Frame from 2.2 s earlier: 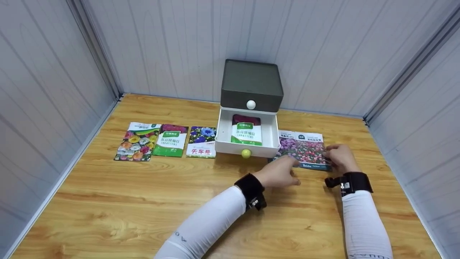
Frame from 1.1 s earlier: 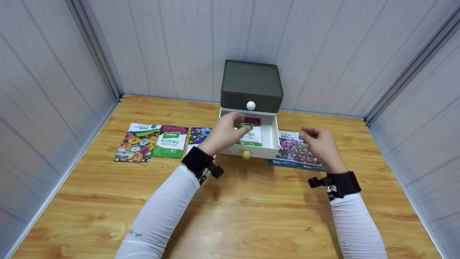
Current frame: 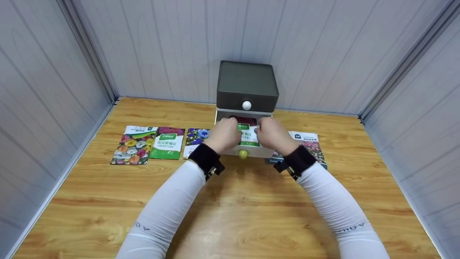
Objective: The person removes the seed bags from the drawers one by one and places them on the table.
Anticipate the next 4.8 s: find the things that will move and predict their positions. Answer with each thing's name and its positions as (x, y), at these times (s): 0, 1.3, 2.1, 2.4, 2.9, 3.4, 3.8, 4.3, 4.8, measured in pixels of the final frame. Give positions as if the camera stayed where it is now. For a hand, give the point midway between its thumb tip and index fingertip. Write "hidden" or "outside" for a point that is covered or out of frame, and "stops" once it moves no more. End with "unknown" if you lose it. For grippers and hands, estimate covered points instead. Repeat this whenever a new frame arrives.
green and magenta seed packet: (246, 133) (245, 131) (243, 129) (245, 128) (246, 129) (248, 131) (251, 132) (256, 133) (262, 135)
left hand: (235, 130) (235, 131) (231, 126) (231, 126) (233, 125) (236, 128) (238, 127) (242, 129) (248, 131)
right hand: (255, 129) (252, 133) (252, 129) (254, 129) (256, 131) (259, 132) (259, 132) (264, 128) (270, 131)

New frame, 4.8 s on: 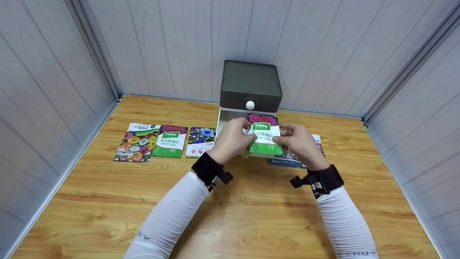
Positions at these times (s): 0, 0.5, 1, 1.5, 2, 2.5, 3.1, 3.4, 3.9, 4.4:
green and magenta seed packet: (264, 135) (273, 136) (286, 137) (294, 139) (300, 138) (308, 140) (313, 145) (317, 147) (326, 147) (336, 150)
left hand: (251, 130) (260, 132) (272, 135) (280, 139) (286, 139) (296, 147) (304, 161) (308, 165) (310, 175) (308, 178)
right hand: (273, 131) (282, 132) (294, 135) (303, 138) (309, 136) (316, 137) (321, 142) (324, 142) (335, 144) (345, 147)

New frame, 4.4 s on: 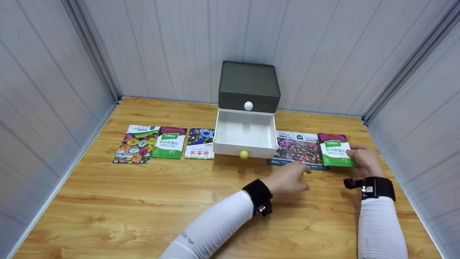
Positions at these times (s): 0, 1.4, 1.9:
left hand: (307, 179) (305, 178) (291, 151)

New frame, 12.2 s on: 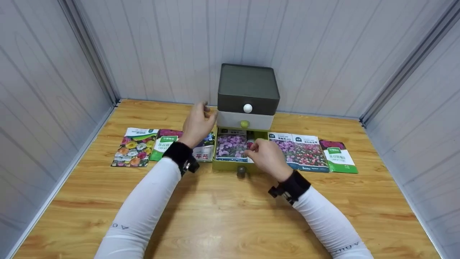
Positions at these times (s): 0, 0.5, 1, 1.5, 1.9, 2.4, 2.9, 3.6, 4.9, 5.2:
purple flower seed packet: (232, 145) (232, 145) (233, 147) (234, 146) (234, 146) (235, 146) (238, 146) (242, 147) (240, 146) (239, 148)
left hand: (210, 106) (221, 126) (222, 138) (222, 138) (222, 138) (223, 139) (226, 142) (232, 149) (222, 142) (222, 144)
right hand: (245, 151) (244, 145) (244, 149) (245, 149) (243, 149) (244, 148) (250, 145) (253, 147) (253, 148) (253, 151)

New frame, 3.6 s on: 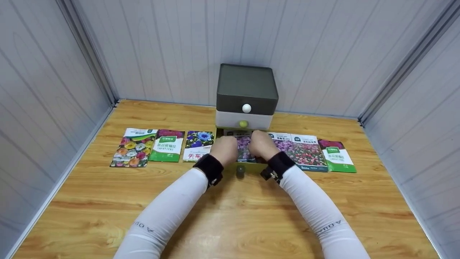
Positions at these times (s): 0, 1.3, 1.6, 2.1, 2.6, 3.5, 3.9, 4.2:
purple flower seed packet: (241, 147) (239, 146) (238, 148) (235, 151) (229, 155) (207, 167) (199, 172) (194, 177)
left hand: (231, 149) (221, 142) (221, 144) (219, 145) (212, 148) (188, 159) (180, 162) (177, 167)
right hand: (252, 147) (252, 148) (252, 151) (245, 152) (240, 153) (220, 163) (212, 169) (208, 176)

